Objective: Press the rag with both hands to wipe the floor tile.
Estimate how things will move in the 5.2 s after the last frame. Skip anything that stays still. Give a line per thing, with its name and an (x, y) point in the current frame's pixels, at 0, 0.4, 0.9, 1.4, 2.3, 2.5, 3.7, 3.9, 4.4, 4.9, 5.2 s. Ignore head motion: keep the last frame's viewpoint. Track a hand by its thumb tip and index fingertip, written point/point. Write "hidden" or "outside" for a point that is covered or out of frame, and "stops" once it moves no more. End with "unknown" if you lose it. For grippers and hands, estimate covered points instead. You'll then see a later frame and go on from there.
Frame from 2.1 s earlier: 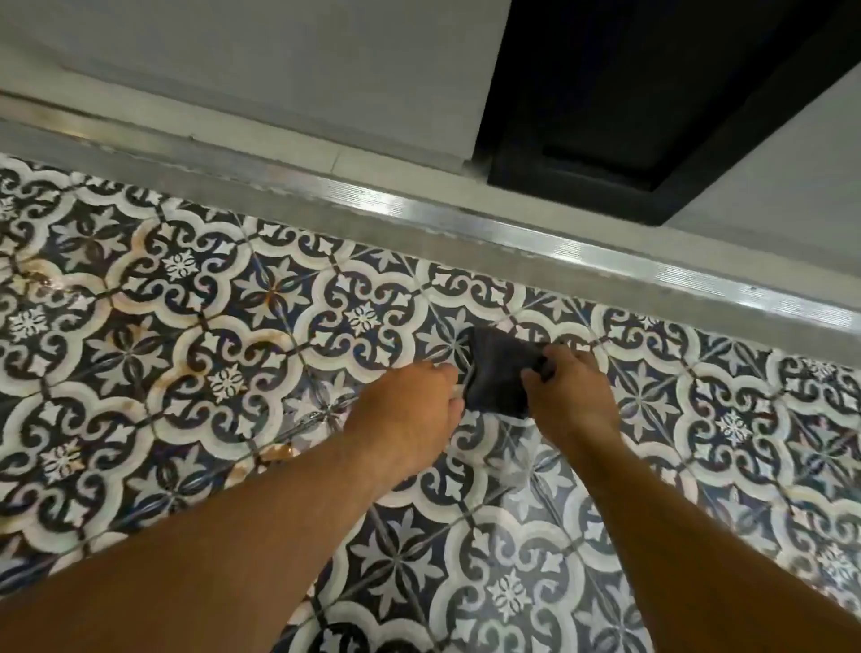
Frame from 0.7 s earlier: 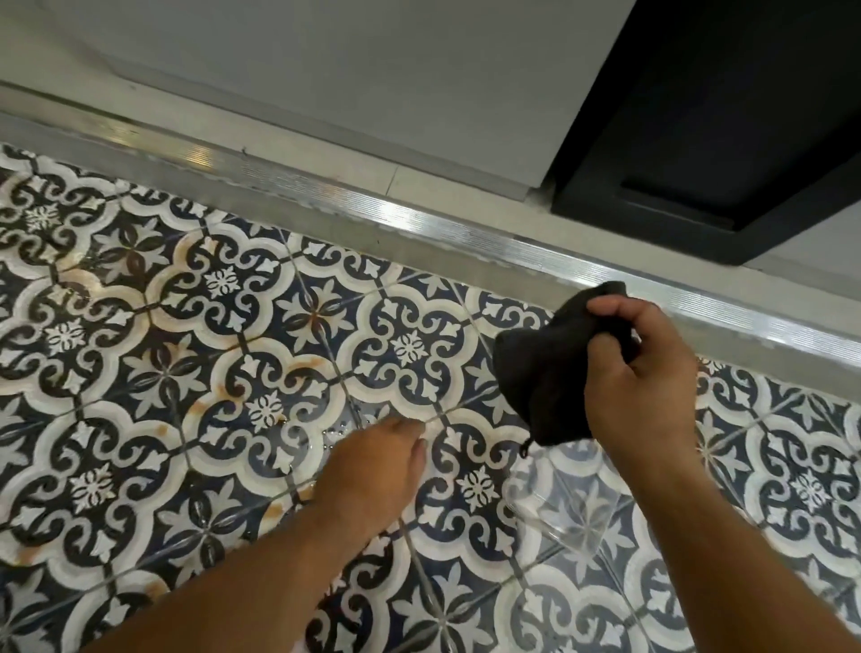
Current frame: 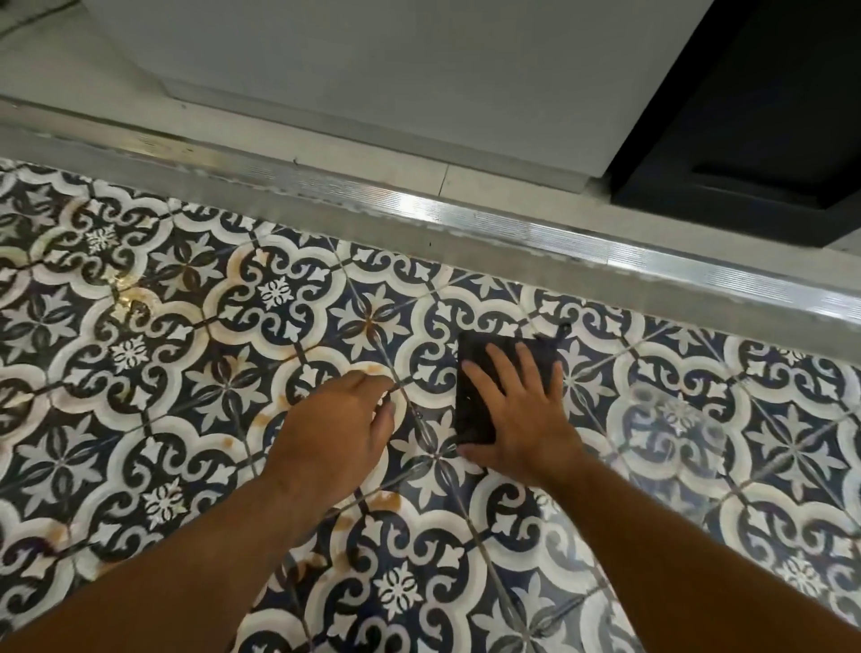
dark folded rag: (506, 385) (501, 415) (466, 413) (441, 399) (502, 437) (467, 504) (348, 524) (374, 529) (328, 558) (319, 580) (335, 574)
left hand: (391, 399)/(393, 373) (364, 388)/(361, 355) (334, 418)/(322, 335) (332, 411)/(333, 322) (339, 424)/(332, 354) (337, 437)/(326, 370) (250, 461)/(240, 405) (255, 457)/(242, 402) (335, 549)/(326, 486) (374, 598)/(351, 526) (390, 592)/(364, 521)
right hand: (455, 448)/(466, 356) (444, 437)/(452, 385) (411, 436)/(426, 386) (385, 415)/(405, 368) (453, 443)/(469, 393) (405, 515)/(427, 462) (280, 544)/(312, 486) (310, 551)/(334, 490) (399, 494)/(411, 442) (417, 484)/(419, 437) (418, 482)/(422, 436)

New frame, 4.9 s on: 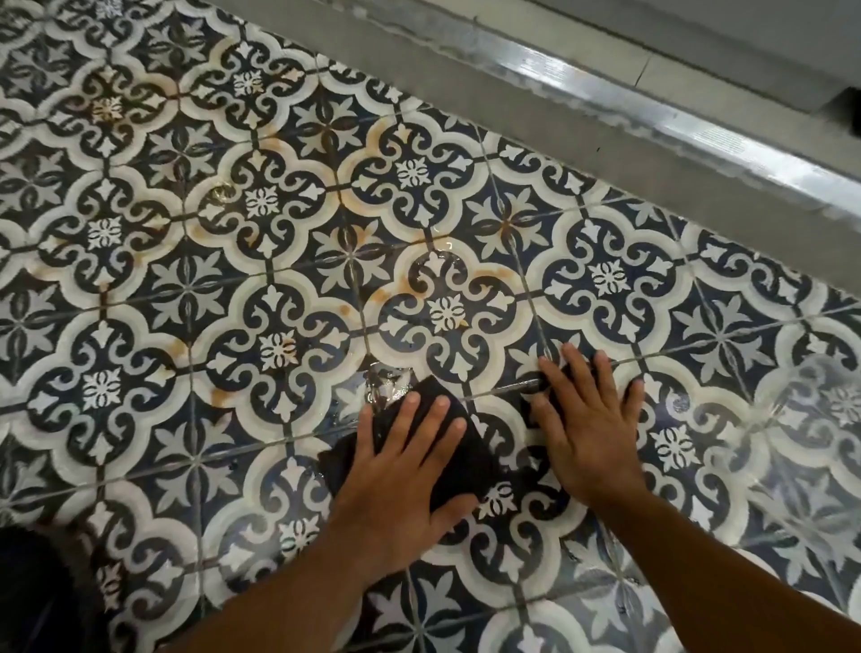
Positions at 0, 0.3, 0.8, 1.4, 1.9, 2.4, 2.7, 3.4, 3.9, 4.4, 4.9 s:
dark folded rag: (414, 462) (432, 461) (373, 434) (346, 410) (352, 376) (280, 386) (272, 421) (177, 382) (188, 349) (285, 354) (329, 340)
left hand: (469, 494)/(452, 422) (488, 492)/(467, 420) (432, 453)/(407, 388) (406, 430)/(386, 368) (405, 381)/(378, 324) (335, 396)/(317, 337) (326, 441)/(308, 375) (236, 395)/(214, 334) (248, 357)/(222, 299) (332, 386)/(324, 323) (369, 377)/(374, 311)
right hand: (539, 395)/(544, 352) (542, 393)/(544, 354) (474, 387)/(510, 343) (474, 383)/(504, 342) (472, 382)/(505, 343) (466, 379)/(504, 342) (423, 370)/(465, 331) (458, 338)/(520, 311) (446, 340)/(519, 309) (464, 339)/(518, 312) (463, 334)/(517, 313)

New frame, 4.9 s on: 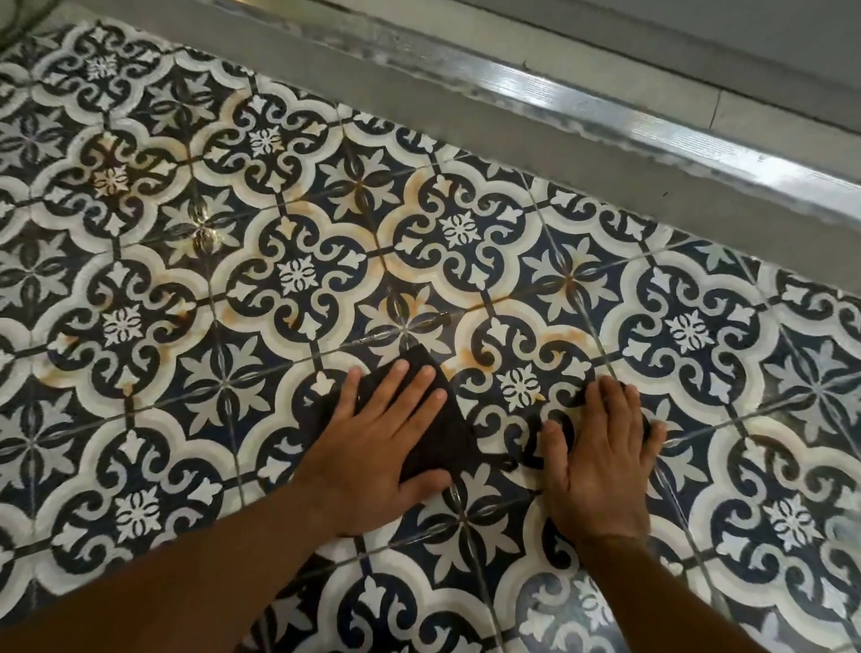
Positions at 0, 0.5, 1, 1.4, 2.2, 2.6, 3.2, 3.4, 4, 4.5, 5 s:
dark folded rag: (393, 431) (467, 414) (494, 434) (545, 396) (605, 373) (602, 324) (596, 312) (606, 335) (597, 324) (584, 308) (558, 333)
left hand: (445, 473)/(437, 391) (454, 386)/(452, 329) (398, 391)/(383, 302) (417, 389)/(420, 273) (432, 381)/(444, 255) stops
right hand: (550, 419)/(596, 381) (577, 415)/(600, 384) (419, 434)/(460, 379) (479, 390)/(515, 340) (532, 390)/(589, 324) (527, 313)/(595, 268) (523, 314)/(567, 260) (528, 339)/(572, 286) (525, 325)/(563, 271) (511, 309)/(549, 258) (489, 340)/(519, 284)

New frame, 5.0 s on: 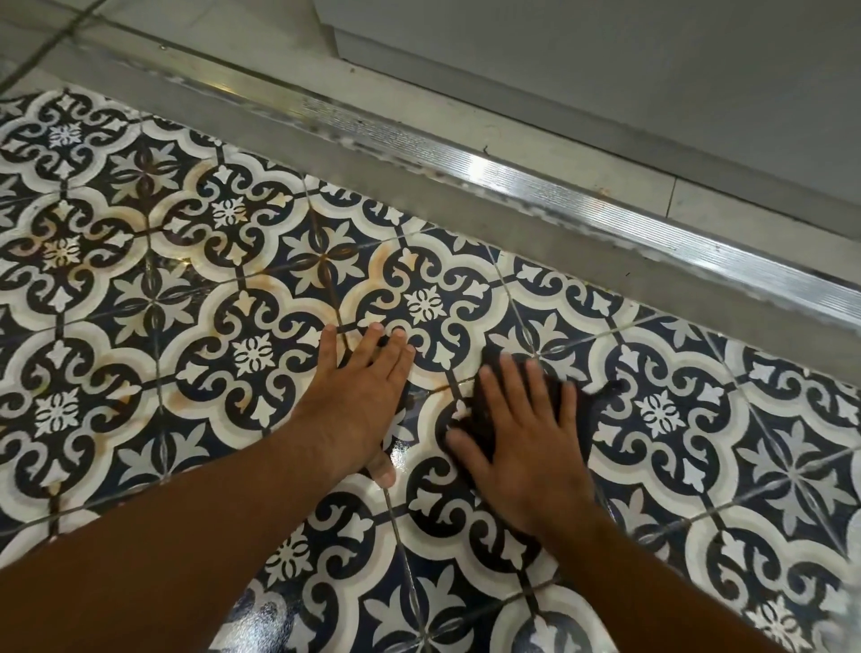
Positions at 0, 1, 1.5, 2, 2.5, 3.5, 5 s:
dark folded rag: (525, 420) (465, 456) (453, 457) (433, 453) (424, 449) (354, 456) (224, 597)
left hand: (393, 472)/(408, 334) (318, 512)/(256, 397) (321, 476)/(279, 366) (322, 475)/(279, 365) (323, 476)/(277, 366) (322, 479)/(279, 366) outside/(281, 556)
right hand: (452, 429)/(484, 364) (396, 474)/(428, 406) (379, 476)/(419, 410) (358, 464)/(399, 396) (346, 470)/(385, 401) (356, 400)/(391, 350) (357, 490)/(375, 437)

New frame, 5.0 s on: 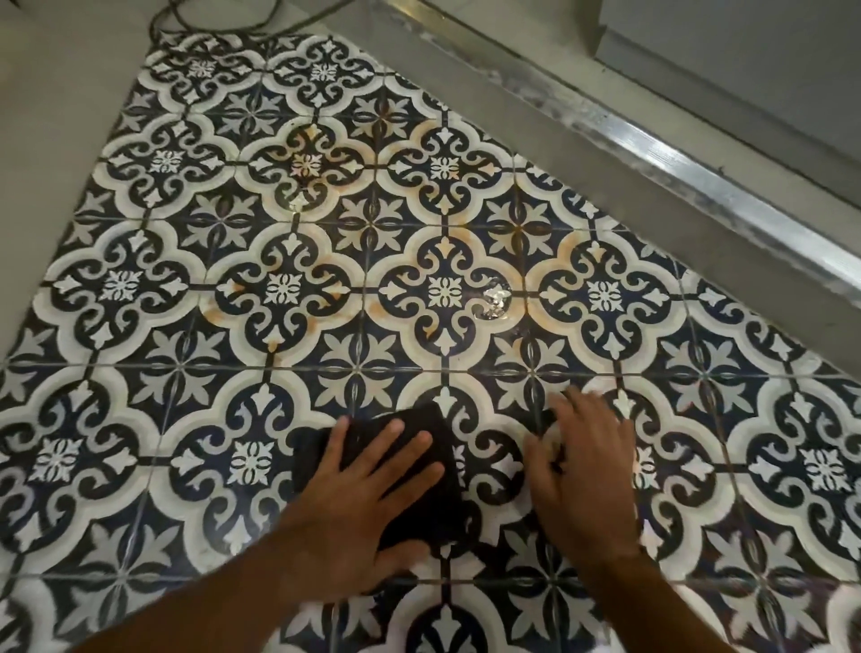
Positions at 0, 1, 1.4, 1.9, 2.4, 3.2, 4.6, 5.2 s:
dark folded rag: (383, 482) (277, 414) (269, 355) (254, 339) (247, 324) (302, 321) (508, 387) (592, 405)
left hand: (422, 547)/(435, 467) (328, 446)/(324, 388) (319, 373)/(302, 321) (293, 368)/(297, 319) (301, 334)/(269, 286) (351, 341)/(331, 284) (483, 337)/(483, 297) (471, 351)/(461, 304)
right hand: (533, 431)/(548, 394) (386, 414)/(389, 380) (391, 416)/(390, 382) (393, 414)/(392, 385) (389, 418)/(392, 385) (388, 416)/(390, 384) (526, 371)/(538, 339) (539, 383)/(574, 340)

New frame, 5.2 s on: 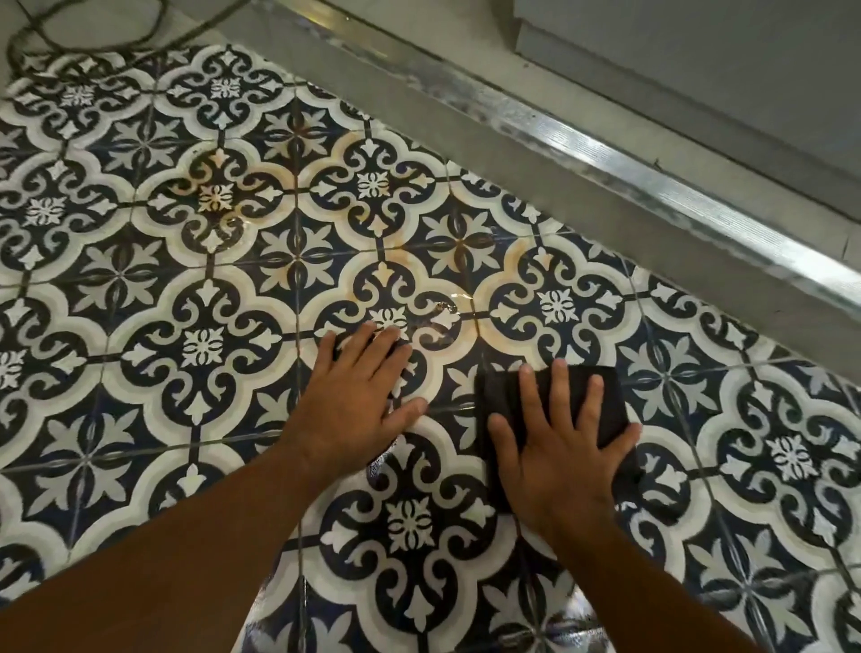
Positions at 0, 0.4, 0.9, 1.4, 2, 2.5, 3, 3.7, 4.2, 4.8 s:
dark folded rag: (557, 434) (505, 426) (529, 389) (522, 345) (530, 342) (515, 312) (494, 279) (493, 301) (451, 272) (456, 256)
left hand: (422, 392)/(407, 337) (418, 383)/(397, 331) (417, 383)/(397, 335) (415, 384)/(396, 336) (416, 385)/(398, 338) (418, 384)/(397, 339) (416, 383)/(398, 341) (411, 383)/(394, 339) (408, 382)/(394, 339) (404, 378)/(393, 337)
right hand: (499, 417)/(530, 362) (442, 417)/(471, 362) (468, 377)/(496, 326) (465, 327)/(495, 280) (475, 337)/(497, 287) (463, 299)/(487, 252) (441, 264)/(465, 222) (443, 306)/(455, 255) (407, 270)/(416, 224) (552, 328)/(562, 305)

